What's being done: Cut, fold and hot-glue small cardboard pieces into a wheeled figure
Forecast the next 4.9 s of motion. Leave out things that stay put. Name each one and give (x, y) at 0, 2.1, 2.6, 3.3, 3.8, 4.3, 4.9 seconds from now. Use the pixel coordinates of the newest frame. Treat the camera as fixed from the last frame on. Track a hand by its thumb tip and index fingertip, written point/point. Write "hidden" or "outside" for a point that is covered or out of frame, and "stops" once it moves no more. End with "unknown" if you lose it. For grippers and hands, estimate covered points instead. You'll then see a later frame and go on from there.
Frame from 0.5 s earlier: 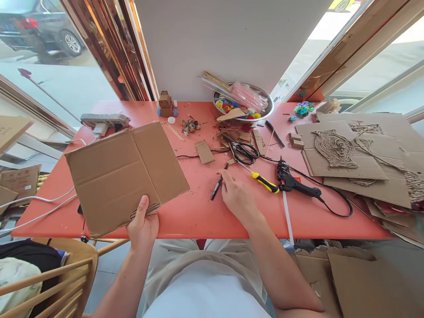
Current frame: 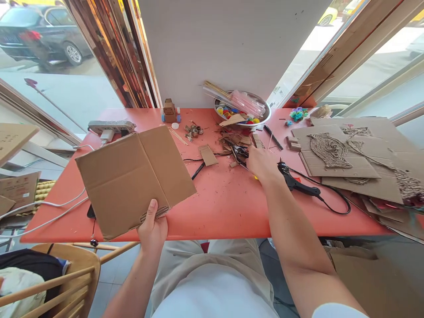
creased plain cardboard sheet: (136, 180) (171, 122) (171, 119) (172, 116) (160, 108) (167, 113) (171, 114)
black-handled scissors: (240, 153) hidden (214, 168) (212, 168) (210, 168) (214, 166) (219, 164)
left hand: (154, 197)/(139, 187) (188, 142)/(184, 152) unknown

